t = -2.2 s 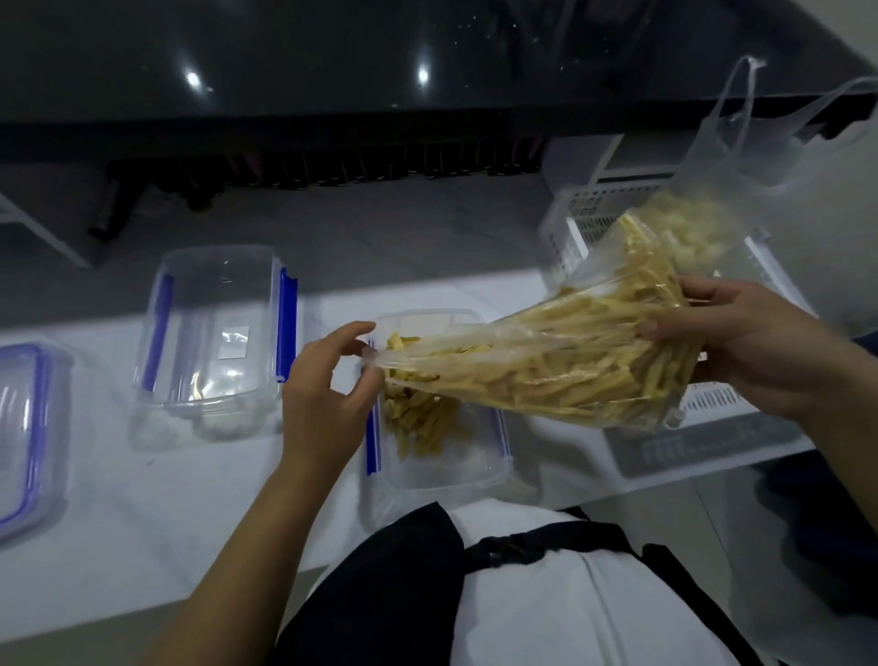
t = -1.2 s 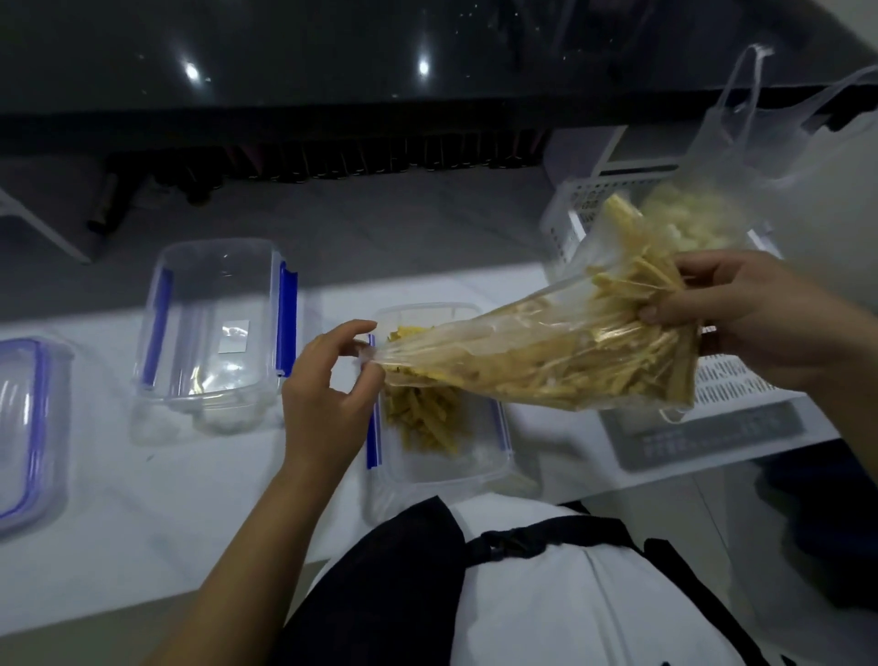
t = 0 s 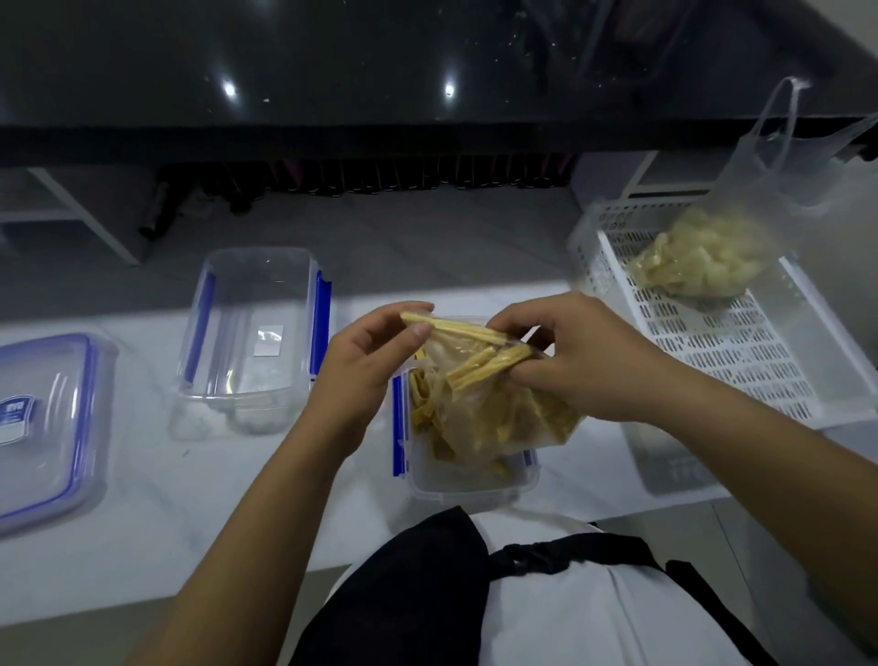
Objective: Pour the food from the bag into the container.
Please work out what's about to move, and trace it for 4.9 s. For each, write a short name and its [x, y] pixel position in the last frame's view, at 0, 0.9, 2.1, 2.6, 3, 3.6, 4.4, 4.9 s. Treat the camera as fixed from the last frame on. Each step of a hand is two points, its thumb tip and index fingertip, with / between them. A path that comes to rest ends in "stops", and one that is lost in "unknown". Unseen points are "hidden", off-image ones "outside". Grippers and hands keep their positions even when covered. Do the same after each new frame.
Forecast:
clear plastic bag for yellow sticks: [491, 389] [497, 393] [484, 336] [485, 311] [480, 291] [554, 338] [606, 393] [608, 313]
left hand: [423, 320]/[432, 309] [447, 337]/[447, 280] [440, 287]/[454, 286] [441, 268]/[451, 268] [453, 282]/[467, 271] [540, 338]/[560, 342] [545, 425]/[563, 356] [556, 375]/[569, 365]
right hand: [509, 364]/[480, 355] [573, 386]/[572, 375] [552, 337]/[550, 341] [530, 351]/[518, 353] [530, 344]/[513, 344] [540, 348]/[540, 315] [624, 372]/[617, 370] [662, 347]/[688, 219]

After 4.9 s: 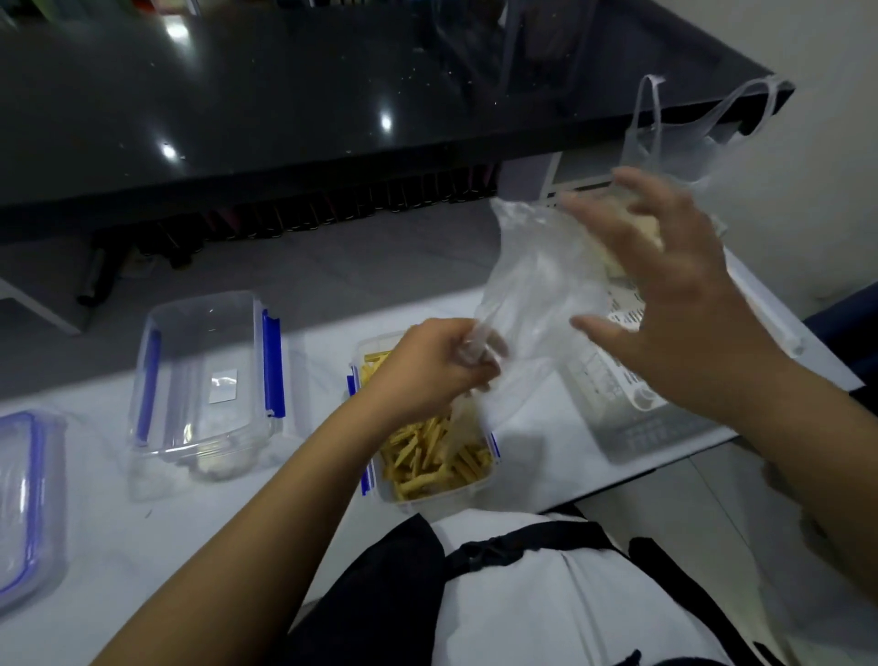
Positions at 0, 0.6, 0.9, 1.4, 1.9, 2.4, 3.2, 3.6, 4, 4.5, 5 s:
clear plastic bag for yellow sticks: [528, 302] [477, 336] [454, 328] [458, 318] [467, 331] [470, 339] [458, 324] [451, 303] [452, 292] [642, 316] [725, 350]
left hand: [494, 367]/[504, 356] [451, 366]/[477, 357] [432, 351]/[450, 344] [434, 341]/[455, 329] [445, 361]/[451, 360] [441, 348]/[455, 333] [431, 331]/[442, 314] [413, 315]/[427, 293] [420, 307]/[428, 284] [605, 355]/[601, 252] [744, 327]/[739, 264]
right hand: [571, 323]/[561, 207] [521, 354]/[518, 357] [501, 340]/[495, 339] [503, 346]/[498, 347] [525, 362]/[518, 362] [510, 391]/[506, 392] [503, 363]/[499, 364] [497, 350]/[495, 347] [514, 326]/[508, 324] [747, 276]/[746, 268] [748, 269]/[735, 265]

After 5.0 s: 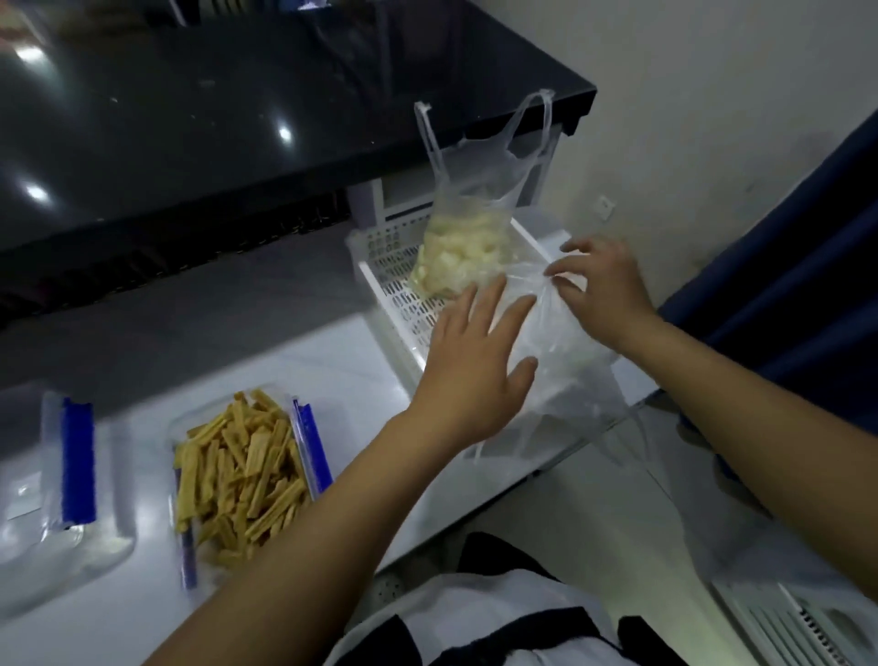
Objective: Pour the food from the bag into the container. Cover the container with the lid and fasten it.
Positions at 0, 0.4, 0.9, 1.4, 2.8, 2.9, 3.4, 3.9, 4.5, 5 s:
clear plastic bag for yellow sticks: [562, 357] [518, 346] [513, 355] stops
clear container with blue latches: [247, 481] [247, 481] [247, 481] [247, 481] [247, 481] [247, 481] [247, 481] [254, 487] [285, 487] [285, 484]
clear lid with blue rim: outside outside outside outside [14, 579] [77, 562] [276, 490] [347, 501] [273, 488] [262, 508]
left hand: [534, 353]/[526, 288] [515, 377]/[491, 355] [431, 405]/[379, 356] outside outside outside [258, 583]/[257, 474] [175, 522]/[151, 487] [225, 542]/[225, 510] [216, 544]/[228, 515]
right hand: [558, 281]/[549, 276] [510, 361]/[499, 335] [467, 368]/[440, 334] [157, 618]/[123, 564] [60, 540]/[61, 505] [115, 519]/[122, 475] [198, 548]/[279, 374] [285, 536]/[340, 400] [205, 538]/[264, 395] [207, 552]/[260, 420]

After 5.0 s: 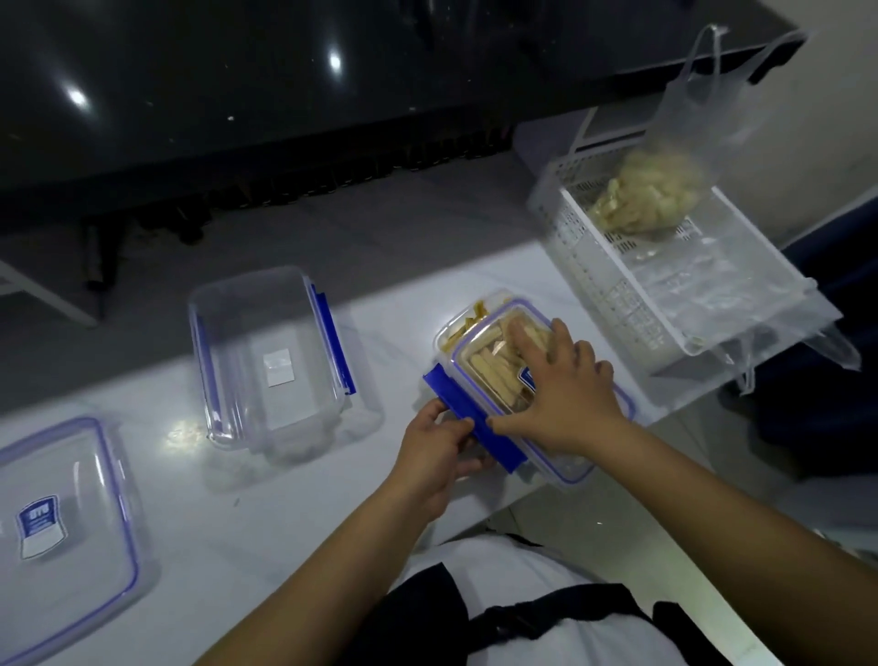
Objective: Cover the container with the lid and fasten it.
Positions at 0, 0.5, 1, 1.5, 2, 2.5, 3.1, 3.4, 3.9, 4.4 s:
clear container with blue latches: [505, 382] [498, 372] [494, 372] [492, 370] [492, 362] [497, 365] [498, 365] stops
clear lid with blue rim: [540, 389] [545, 384] [536, 385] [567, 374] [563, 430] [563, 370] [511, 359] [506, 353] [500, 354] [511, 355]
left hand: [471, 421]/[471, 399] [464, 408]/[461, 384] [458, 407]/[459, 385] [455, 403]/[456, 380] [456, 391]/[456, 369] [456, 392]/[457, 371] [446, 378]/[436, 356] [451, 369]/[428, 339] [469, 373]/[424, 330] [448, 390]/[426, 345]
right hand: [487, 421]/[518, 317] [491, 412]/[528, 309] [478, 410]/[515, 317] [507, 394]/[556, 290] [506, 456]/[539, 358] [501, 393]/[540, 293] [457, 359]/[491, 298] [471, 336]/[488, 294] [476, 342]/[487, 294] [451, 398]/[491, 302]

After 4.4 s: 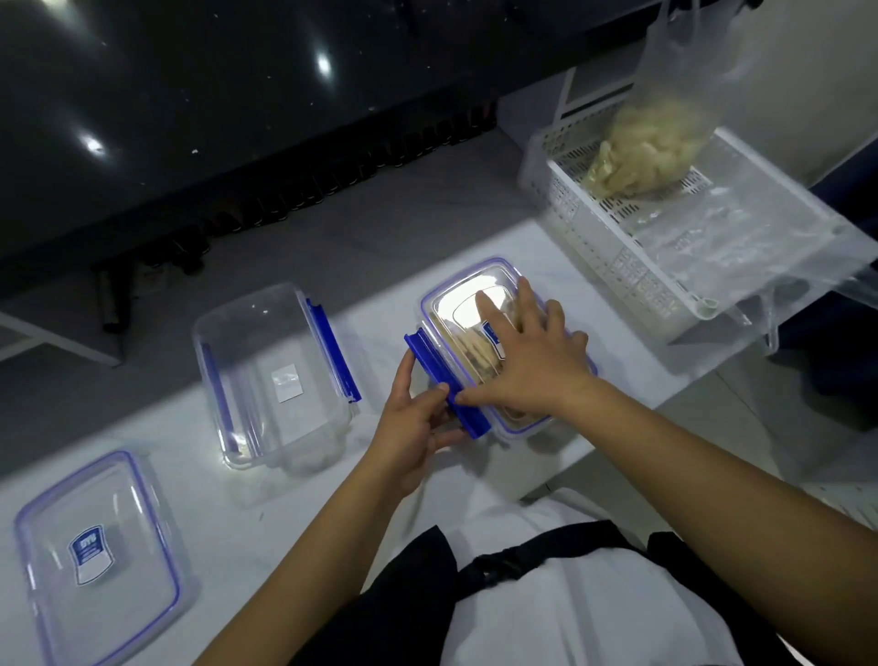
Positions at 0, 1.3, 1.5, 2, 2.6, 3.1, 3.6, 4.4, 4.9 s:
clear container with blue latches: [497, 349] [503, 358] [503, 359] [501, 359] [504, 360] [506, 355] [500, 375] [493, 372] [518, 302]
clear lid with blue rim: [506, 345] [518, 353] [519, 354] [519, 371] [515, 352] [512, 350] [501, 369] [495, 366] [520, 297]
left hand: [450, 386]/[424, 344] [457, 392]/[432, 351] [457, 397]/[433, 353] [457, 398]/[431, 353] [457, 393]/[432, 352] [484, 374]/[432, 325] [464, 392]/[424, 335] [469, 382]/[424, 336] [503, 318]/[463, 276]
right hand: [451, 395]/[483, 293] [466, 401]/[486, 309] [466, 403]/[485, 308] [472, 418]/[481, 323] [461, 390]/[486, 312] [484, 354]/[484, 307] [527, 357]/[535, 327] [507, 439]/[508, 370] [537, 371]/[533, 300]

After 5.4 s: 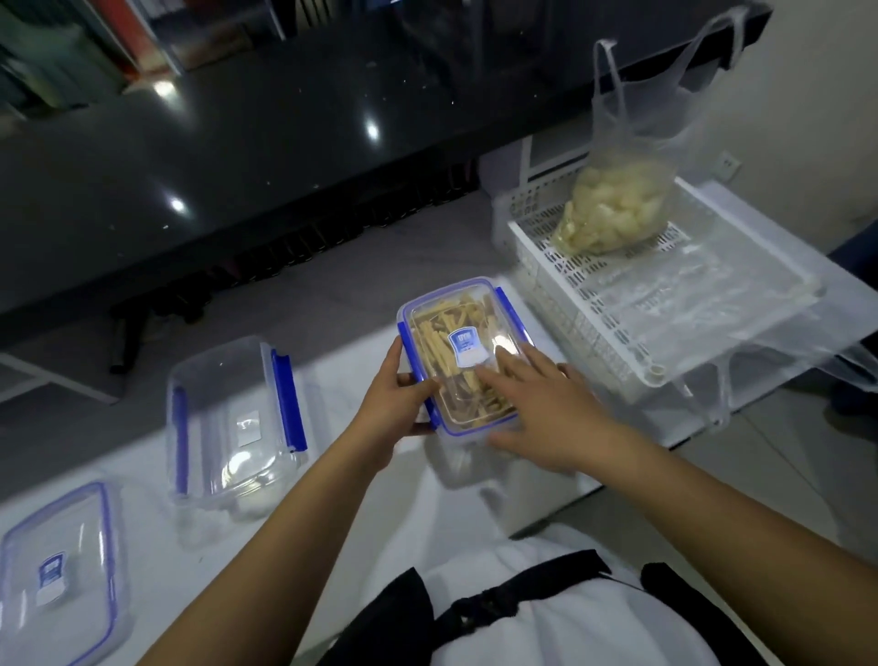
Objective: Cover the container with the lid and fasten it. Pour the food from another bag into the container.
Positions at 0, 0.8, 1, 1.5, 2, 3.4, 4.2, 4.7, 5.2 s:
clear plastic bag of pale round pieces: [617, 196] [617, 200] [611, 190] [496, 222] [408, 398] [401, 431] [370, 411] [371, 409] [350, 376]
left hand: [443, 373]/[416, 332] [511, 359]/[497, 305] [506, 338]/[499, 285] outside [342, 145]/[380, 63] [157, 399]/[171, 390] [149, 410]/[140, 402] [152, 415]/[133, 412] [141, 413]/[122, 415]
right hand: [477, 432]/[473, 366] [582, 101]/[600, 110] [597, 55]/[601, 71] outside [506, 279]/[478, 247] [321, 464]/[348, 424] [304, 444]/[327, 414] [321, 422]/[328, 407] [294, 371]/[285, 359]

